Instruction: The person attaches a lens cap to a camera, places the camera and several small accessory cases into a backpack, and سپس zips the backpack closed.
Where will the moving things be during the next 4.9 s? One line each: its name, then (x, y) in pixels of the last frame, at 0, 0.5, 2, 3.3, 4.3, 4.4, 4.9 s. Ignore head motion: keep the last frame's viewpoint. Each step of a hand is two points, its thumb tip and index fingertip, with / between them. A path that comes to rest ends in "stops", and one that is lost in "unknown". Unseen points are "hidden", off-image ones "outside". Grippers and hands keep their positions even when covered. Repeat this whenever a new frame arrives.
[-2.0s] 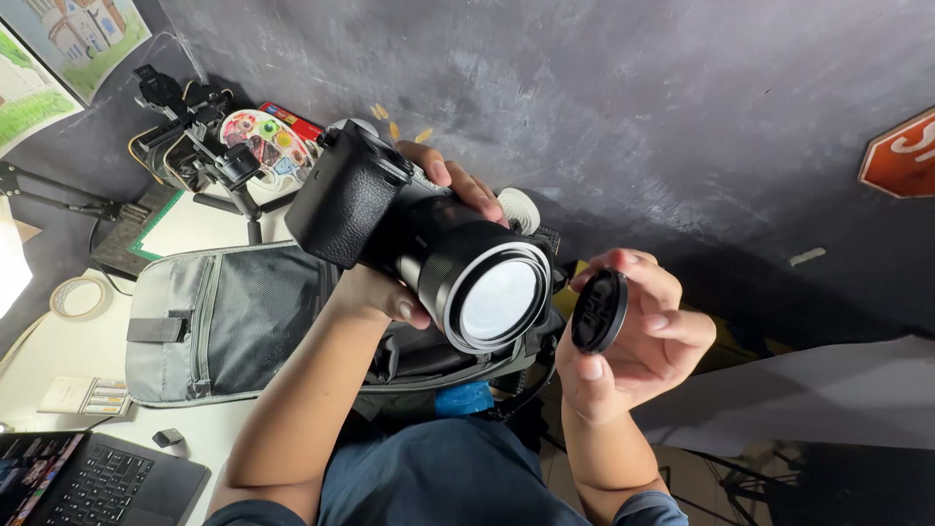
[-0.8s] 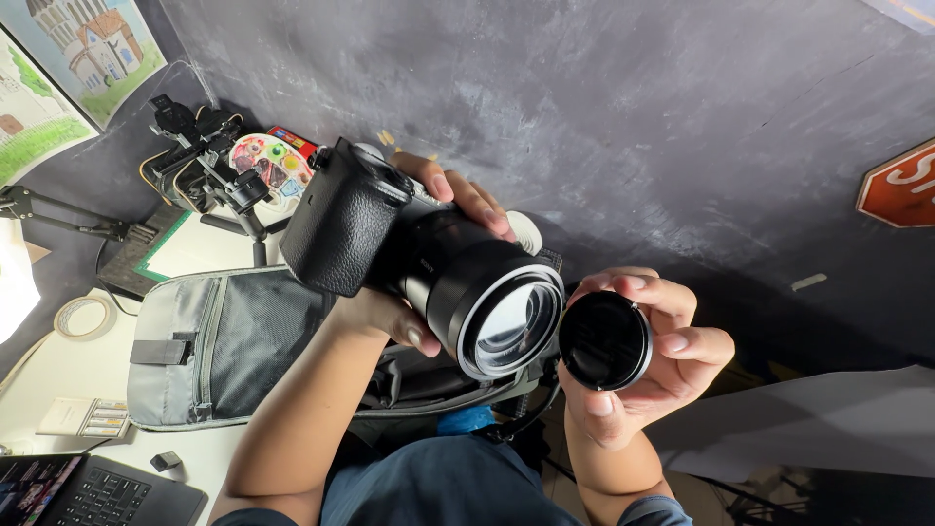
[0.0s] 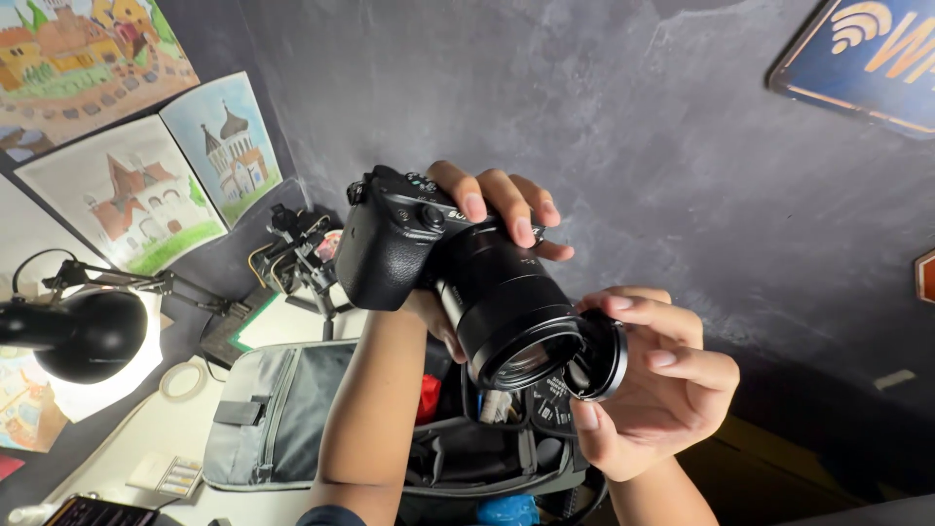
black Sony camera with lens: (453, 275) (438, 262) (411, 226) (413, 235) (431, 242) (434, 245) (438, 261)
round black lens cap: (598, 355) (576, 357) (573, 342) (544, 355) (528, 309) (521, 303) (528, 299)
left hand: (468, 341)/(479, 212) (387, 214)/(450, 209) (417, 269)/(419, 170) (394, 216)/(421, 175) (453, 304)/(444, 192) (455, 304)/(448, 195) (470, 318)/(450, 216)
right hand: (577, 394)/(659, 352) (568, 395)/(634, 344) (544, 381)/(631, 347) (515, 394)/(596, 367) (507, 350)/(562, 314) (502, 337)/(550, 304) (516, 330)/(562, 299)

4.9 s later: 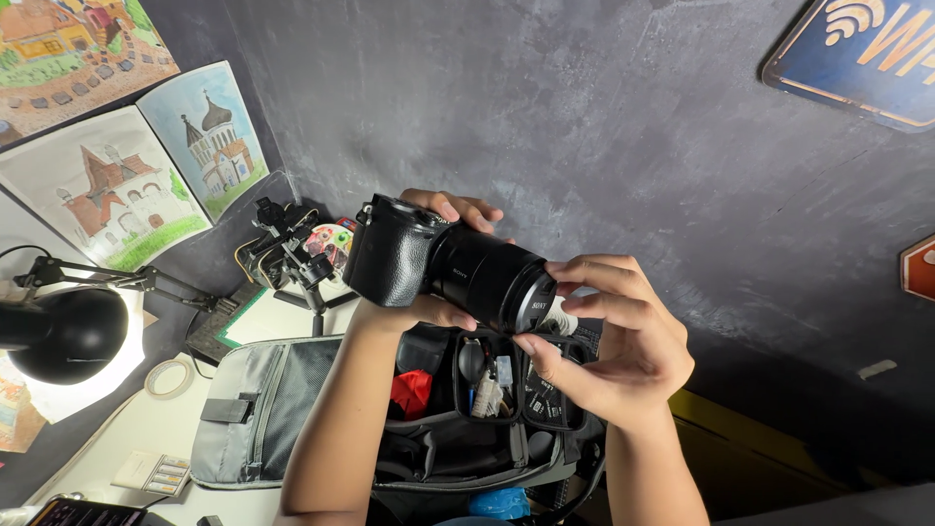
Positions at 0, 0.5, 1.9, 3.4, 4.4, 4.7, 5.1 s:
black Sony camera with lens: (443, 264) (458, 260) (487, 284) (496, 408) (458, 440) (464, 441) (467, 438)
round black lens cap: (536, 304) (553, 281) hidden hidden hidden hidden hidden
left hand: (475, 322)/(455, 218) (497, 317)/(458, 216) (474, 285)/(491, 239) (460, 480)/(458, 459) (455, 476)/(451, 426) (456, 473)/(453, 418) (456, 471)/(456, 420)
right hand: (523, 336)/(572, 305) (535, 324)/(576, 254) (514, 333)/(523, 267) (526, 400)/(514, 390) (450, 459)/(466, 416) (463, 455)/(468, 415) (467, 455)/(477, 417)

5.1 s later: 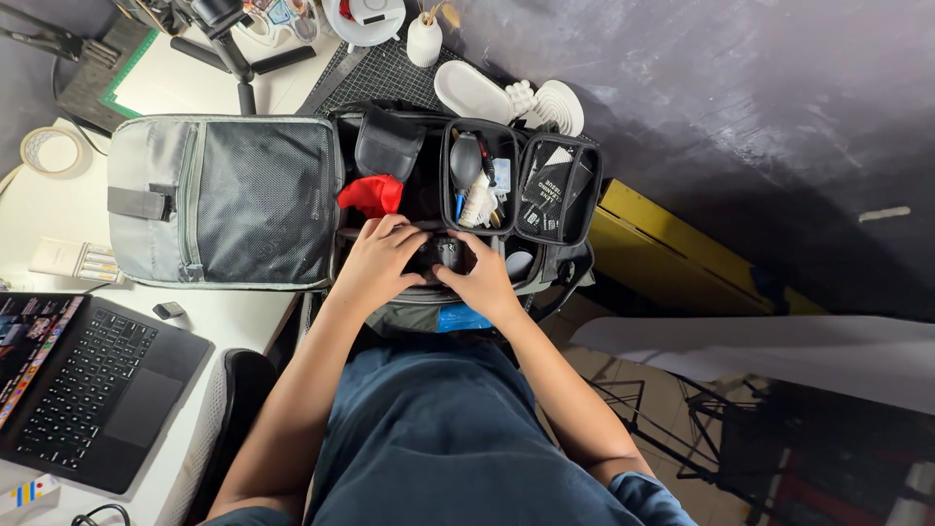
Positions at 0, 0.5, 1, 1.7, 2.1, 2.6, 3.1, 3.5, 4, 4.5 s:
black zippered cleaning kit case: (519, 183) (519, 183) (519, 183) (524, 185) (526, 178) (518, 156) (463, 86) (222, 32) (280, 111) (395, 127)
red cloth: (371, 194) (371, 194) (371, 194) (371, 194) (371, 194) (371, 194) (371, 194) (371, 194) (389, 188) (519, 174)
left hand: (422, 283)/(424, 234) (415, 278)/(426, 233) (428, 269)/(416, 224) (459, 227)/(418, 171) (455, 165)/(437, 156) (480, 172)/(450, 166) (411, 110)/(385, 86) (180, 66)/(161, 40) (251, 135)/(281, 114) (365, 152)/(383, 131)
right hand: (436, 269)/(448, 233) (402, 271)/(427, 233) (442, 251)/(448, 232) (564, 191)/(575, 195) (553, 178)/(565, 171) (466, 218)/(487, 172) (532, 175)/(527, 149) (439, 188)/(437, 180) (412, 195)/(420, 191) (532, 169)/(541, 168)

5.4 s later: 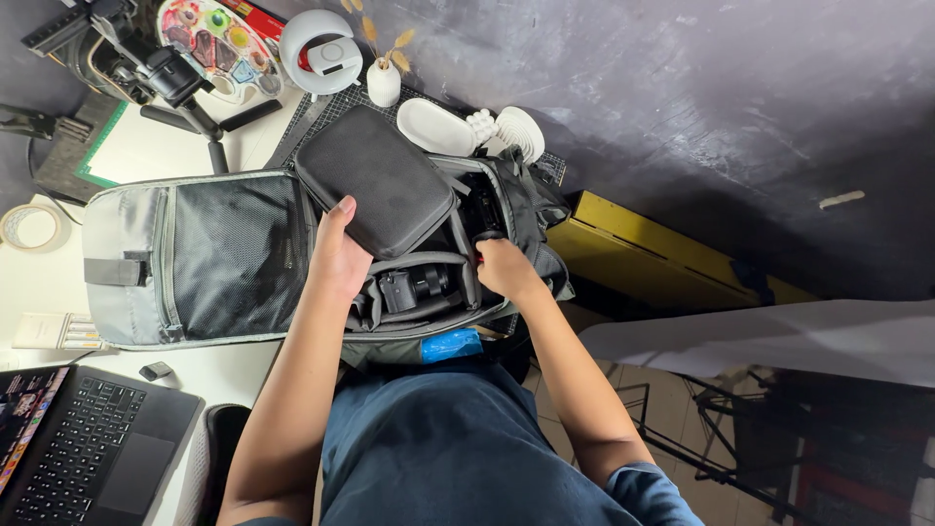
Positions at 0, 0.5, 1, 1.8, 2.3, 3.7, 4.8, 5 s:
black zippered cleaning kit case: (375, 181) (324, 182) (272, 190) (368, 185) (377, 179) (371, 168) (444, 159) (441, 158)
red cloth: (480, 241) (480, 263) stops
small gray pouch: (406, 232) (406, 232) (396, 235) (472, 185) hidden hidden hidden hidden
left hand: (347, 200)/(368, 182) (297, 206)/(319, 182) (236, 217)/(262, 185) (354, 209)/(348, 184) (361, 205)/(354, 174) (344, 181)/(360, 165) (338, 178)/(392, 174) (336, 180)/(389, 173)
right hand: (482, 263)/(480, 261) (475, 224)/(482, 229) (421, 217)/(411, 209) (471, 184)/(486, 167) (455, 202)/(468, 197) (454, 194)/(463, 198) (545, 158)/(498, 147) (559, 154)/(496, 147)

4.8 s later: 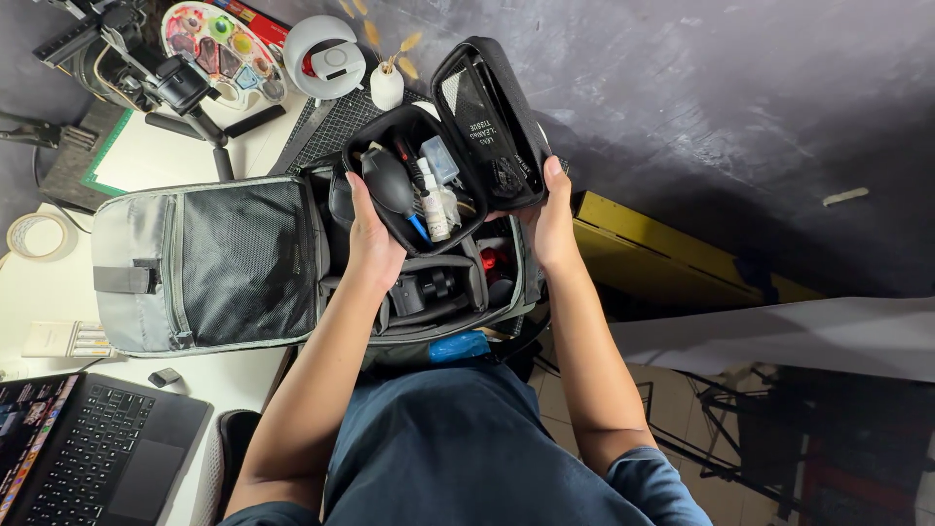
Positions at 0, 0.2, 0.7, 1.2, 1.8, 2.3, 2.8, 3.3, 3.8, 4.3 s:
black zippered cleaning kit case: (453, 158) (449, 157) (450, 165) (447, 161) (423, 162) (422, 150) (405, 147) (400, 152) (411, 152) (382, 149)
left hand: (347, 178)/(400, 173) (346, 179)/(397, 172) (337, 182)/(388, 174) (371, 192)/(380, 177) (354, 173)/(415, 156) (388, 163)/(416, 140) (376, 168)/(393, 142) (360, 154)/(386, 140) (360, 150)/(400, 142) (342, 152)/(351, 140)
right hand: (554, 157)/(507, 146) (568, 153)/(505, 146) (576, 149)/(500, 138) (576, 164)/(499, 147) (434, 237)/(465, 158) (472, 218)/(499, 146) (475, 195)/(482, 171) (485, 194)/(494, 196) (489, 189)/(493, 198) (443, 243)/(454, 234)

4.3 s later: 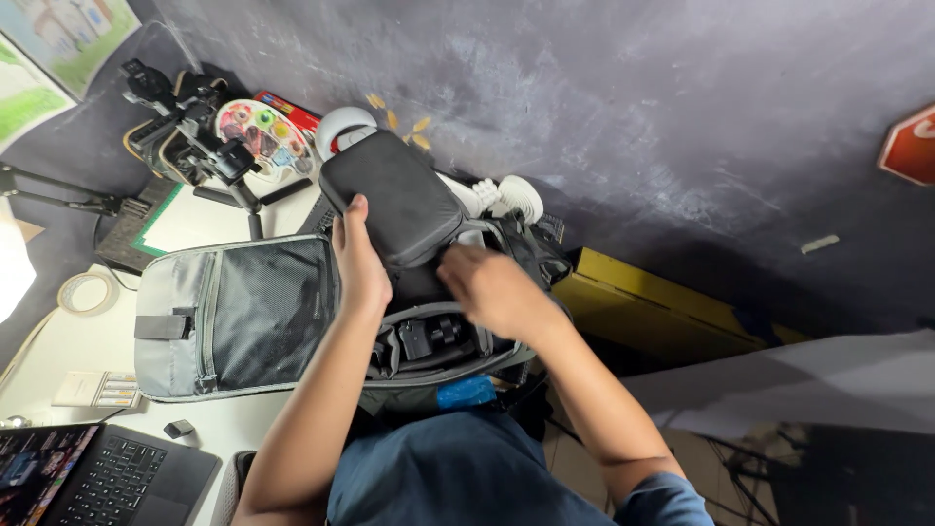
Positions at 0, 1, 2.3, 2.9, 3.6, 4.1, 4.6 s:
black zippered cleaning kit case: (393, 197) (299, 392) outside outside (534, 449) (557, 242) (620, 219)
left hand: (359, 198)/(367, 191) (325, 451)/(252, 350) outside outside (520, 452)/(509, 395) (487, 261)/(484, 235) (490, 263)/(505, 220)
right hand: (442, 274)/(452, 267) (444, 337)/(465, 358) outside outside (534, 523)/(561, 433) (562, 254)/(598, 222) (647, 226)/(652, 225)

